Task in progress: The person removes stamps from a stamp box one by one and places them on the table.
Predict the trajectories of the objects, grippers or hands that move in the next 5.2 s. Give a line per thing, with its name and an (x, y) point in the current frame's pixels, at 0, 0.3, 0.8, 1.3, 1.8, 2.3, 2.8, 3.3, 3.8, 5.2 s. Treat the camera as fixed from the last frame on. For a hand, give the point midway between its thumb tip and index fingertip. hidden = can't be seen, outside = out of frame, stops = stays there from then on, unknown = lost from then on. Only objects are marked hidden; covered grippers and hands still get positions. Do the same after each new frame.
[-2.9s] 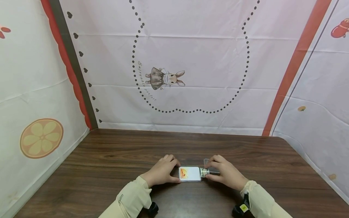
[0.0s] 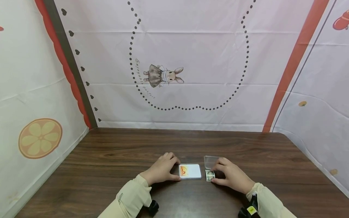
right hand: (209, 178) (209, 178) (209, 178) (209, 178) (209, 178) (209, 177) (209, 177) (207, 177) (207, 176) (202, 174)

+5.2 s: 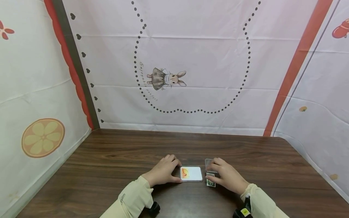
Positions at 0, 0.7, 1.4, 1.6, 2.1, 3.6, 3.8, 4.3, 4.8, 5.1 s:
right hand: (203, 176) (200, 176) (198, 175) (198, 175) (196, 175) (192, 174) (192, 174) (190, 174) stops

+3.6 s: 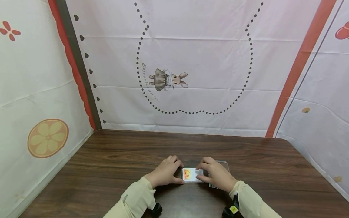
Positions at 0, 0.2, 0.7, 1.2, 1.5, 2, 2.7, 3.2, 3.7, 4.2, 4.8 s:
right hand: (194, 175) (194, 175) (192, 175) (191, 175) (191, 176) (189, 176) stops

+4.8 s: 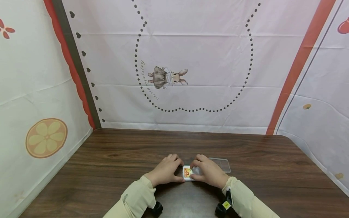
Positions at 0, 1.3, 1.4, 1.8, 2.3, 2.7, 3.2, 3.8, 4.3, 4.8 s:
orange and yellow postage stamp: (188, 172) (188, 172) (189, 172) (189, 173) (190, 172) (190, 172) (190, 172) (191, 172) (192, 172) (195, 172)

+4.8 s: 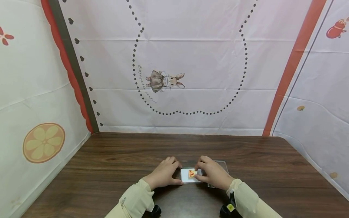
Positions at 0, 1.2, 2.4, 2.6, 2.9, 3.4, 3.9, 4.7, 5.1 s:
orange and yellow postage stamp: (193, 174) (195, 174) (200, 174) (200, 174) (200, 174) (203, 174) (204, 174) (207, 175) (208, 175)
right hand: (193, 176) (196, 177) (200, 176) (200, 176) (200, 176) (202, 176) (204, 177) (207, 177) (208, 178)

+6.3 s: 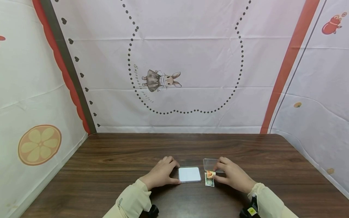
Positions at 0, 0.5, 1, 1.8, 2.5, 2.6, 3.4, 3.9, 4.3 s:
orange and yellow postage stamp: (211, 174) (211, 175) (212, 175) (213, 175) (215, 175) (215, 175) (217, 176) (220, 178) (220, 179)
right hand: (211, 177) (212, 177) (212, 177) (214, 177) (216, 177) (216, 177) (219, 178) (221, 180) (221, 181)

